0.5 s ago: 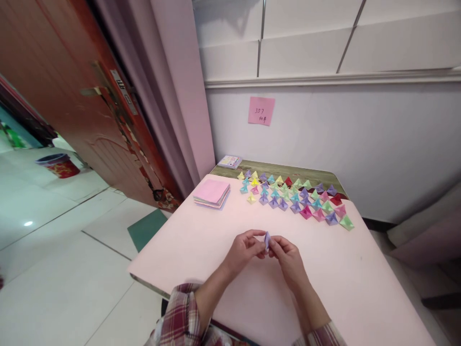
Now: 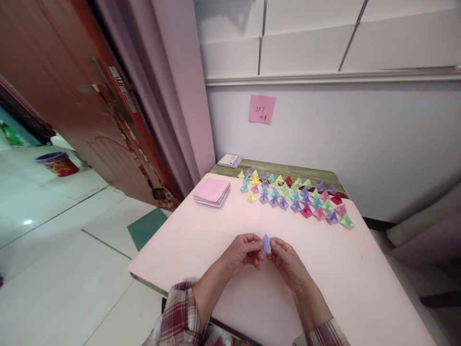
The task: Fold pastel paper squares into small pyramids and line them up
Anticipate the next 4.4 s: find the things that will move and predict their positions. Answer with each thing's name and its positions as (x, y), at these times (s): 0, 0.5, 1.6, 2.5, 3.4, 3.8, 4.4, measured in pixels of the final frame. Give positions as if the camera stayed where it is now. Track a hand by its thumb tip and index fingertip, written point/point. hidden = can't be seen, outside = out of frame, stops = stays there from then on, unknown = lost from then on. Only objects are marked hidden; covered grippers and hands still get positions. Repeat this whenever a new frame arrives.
left hand: (265, 243)/(262, 247) (265, 244)/(259, 236) (267, 244)/(266, 249) (265, 243)/(267, 247) (268, 242)/(260, 241) (265, 244)/(262, 243) (259, 243)/(256, 247)
right hand: (272, 241)/(269, 249) (266, 243)/(267, 238) (267, 245)/(267, 239) (275, 253)/(263, 245) (265, 243)/(261, 237) (266, 243)/(263, 243) (261, 246)/(259, 248)

